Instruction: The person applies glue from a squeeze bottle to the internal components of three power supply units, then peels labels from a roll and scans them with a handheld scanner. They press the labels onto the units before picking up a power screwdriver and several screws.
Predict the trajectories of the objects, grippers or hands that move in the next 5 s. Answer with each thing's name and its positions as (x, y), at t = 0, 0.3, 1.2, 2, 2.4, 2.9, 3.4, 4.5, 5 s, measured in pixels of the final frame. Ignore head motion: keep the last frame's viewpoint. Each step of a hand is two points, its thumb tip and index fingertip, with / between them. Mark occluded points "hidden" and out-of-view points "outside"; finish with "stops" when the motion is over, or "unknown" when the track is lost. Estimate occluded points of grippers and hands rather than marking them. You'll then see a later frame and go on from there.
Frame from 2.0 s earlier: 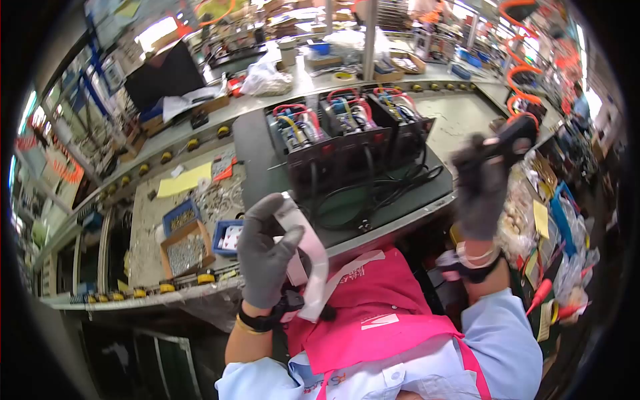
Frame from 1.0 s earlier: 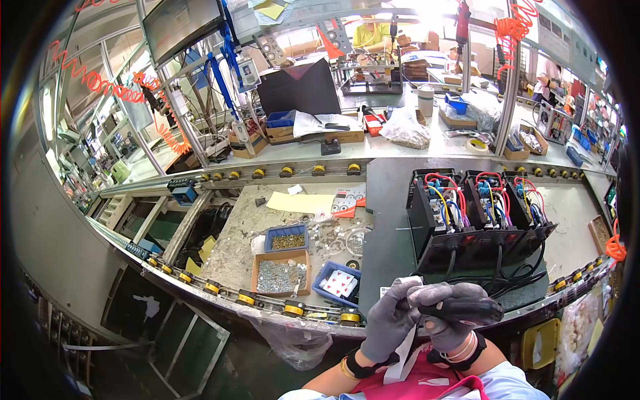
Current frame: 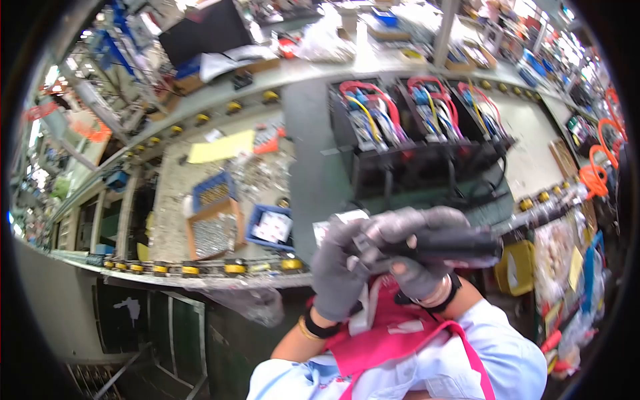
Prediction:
black handheld barcode scanner: (445, 246) (441, 243) (435, 242) (393, 248) (405, 230) (412, 231) (411, 234) (420, 217) (388, 238)
white barcode label strip: (350, 235) (345, 232) (342, 231) (346, 258) (349, 262) (348, 267) (344, 270) (347, 270) (344, 286)
left hand: (374, 247)/(356, 222) (376, 250)/(358, 222) (379, 250)/(359, 218) (338, 240)/(313, 215) (345, 246)/(320, 219) (346, 251)/(319, 224) (343, 252)/(315, 226) (340, 255)/(324, 231) (338, 258)/(321, 229)
right hand: (388, 276)/(401, 225) (385, 271)/(423, 207) (383, 265)/(404, 210) (360, 258)/(375, 224) (373, 249)/(392, 207) (383, 248)/(401, 205) (382, 252)/(401, 207) (371, 245)/(396, 183) (335, 267)/(355, 208)

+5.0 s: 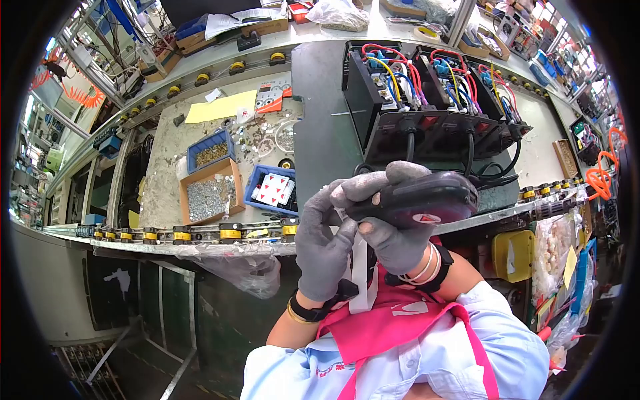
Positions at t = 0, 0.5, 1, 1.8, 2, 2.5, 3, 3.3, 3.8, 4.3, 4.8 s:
black handheld barcode scanner: (420, 200) (420, 199) (435, 192) (431, 191) (436, 194) (438, 195) (439, 198) (430, 203) (424, 209) (424, 206) (363, 161)
white barcode label strip: (359, 255) (361, 257) (359, 237) (352, 233) (352, 227) (351, 227) (357, 234) (358, 241) (362, 256) (363, 259) (351, 226)
left hand: (353, 222)/(336, 189) (363, 226)/(342, 195) (351, 218)/(342, 195) (336, 218)/(322, 184) (334, 215)/(320, 178) (335, 219)/(319, 182) (348, 224)/(331, 185) (352, 223)/(337, 184) (358, 225)/(344, 187) (364, 227)/(349, 194) (337, 219)/(312, 185)
right hand: (357, 231)/(386, 164) (364, 232)/(391, 154) (384, 220)/(418, 151) (384, 215)/(419, 159) (390, 220)/(427, 159) (390, 223)/(428, 162) (386, 227)/(426, 159) (373, 232)/(409, 163) (366, 237)/(402, 170) (368, 234)/(405, 160) (348, 188)/(348, 170)

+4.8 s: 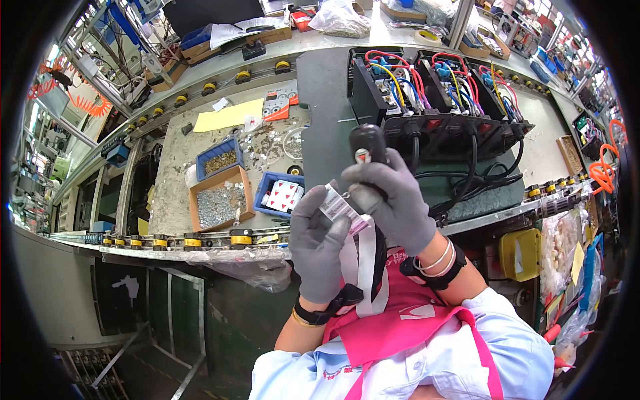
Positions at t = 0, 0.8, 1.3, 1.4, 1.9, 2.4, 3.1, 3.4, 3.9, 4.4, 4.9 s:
black handheld barcode scanner: (370, 165) (343, 207) (331, 233) (345, 262) (516, 281) (583, 268) (570, 266) stops
white barcode label strip: (360, 230) (348, 244) (338, 244) (333, 256) (454, 198) (536, 269) (504, 267) stops
power screwdriver with orange coiled hose: (556, 203) (556, 203) (556, 203) (556, 203) (556, 203) (556, 203) (556, 203) (556, 203) (560, 200) (555, 208) (501, 203)
left hand: (346, 221)/(321, 190) (307, 222)/(288, 201) (275, 258)/(259, 231) (282, 283)/(267, 251) (524, 341)/(550, 321) (541, 340)/(561, 317) (548, 360)/(553, 357) (434, 199)/(425, 188) (376, 166)/(371, 149) (374, 163)/(378, 158) (419, 179)/(408, 176)
right hand: (356, 191)/(355, 174) (320, 241)/(321, 231) (307, 269)/(305, 260) (328, 269)/(315, 270) (555, 264)/(540, 262) (582, 253)/(583, 249) (581, 252)/(588, 245) (581, 207)/(594, 197) (588, 180)/(594, 183) (579, 186)/(579, 186) (578, 190)/(567, 182)

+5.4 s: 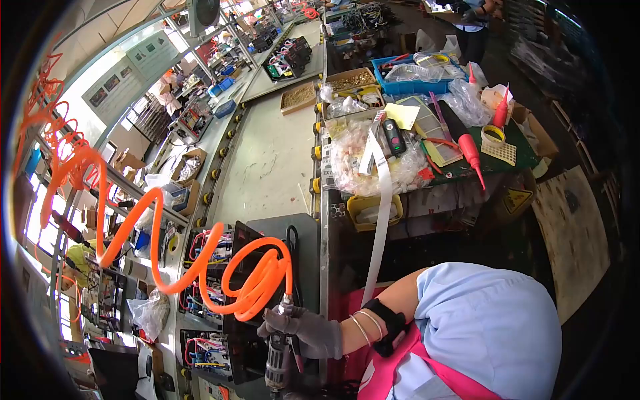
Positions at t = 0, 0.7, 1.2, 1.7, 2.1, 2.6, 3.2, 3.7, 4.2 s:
power screwdriver with orange coiled hose: (278, 355) (314, 374) (312, 375) (321, 383) (325, 389) (326, 387) (328, 383) (327, 366) (326, 365)
few brass screws: hidden hidden hidden hidden hidden outside (250, 392) stops
left hand: (269, 387)/(280, 376) (296, 397)/(294, 392) outside outside outside outside (251, 392)/(248, 391) (251, 391)/(249, 392) outside
right hand: (266, 315)/(268, 325) (343, 399)/(289, 383) outside/(283, 394) outside/(286, 396) outside/(287, 398) outside/(286, 397) outside/(289, 392) (321, 398)/(288, 378) (318, 397)/(291, 375)

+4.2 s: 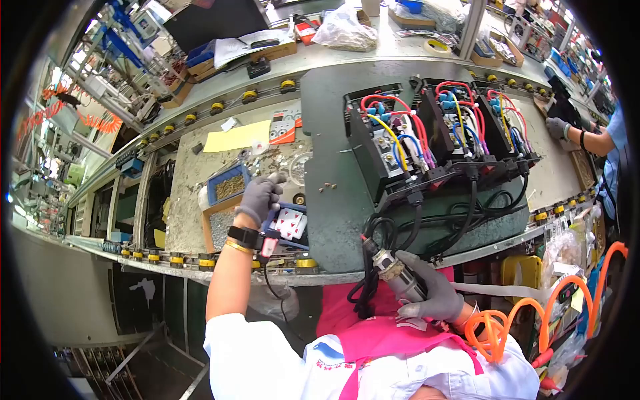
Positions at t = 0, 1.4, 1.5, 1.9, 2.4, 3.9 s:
few silver screws: hidden hidden hidden hidden (226, 226) (323, 199)
left hand: (278, 174)/(285, 179) (225, 232)/(225, 230) (223, 230)/(221, 229) (226, 225)/(225, 225) (230, 222)/(228, 224) (325, 207)/(323, 194)

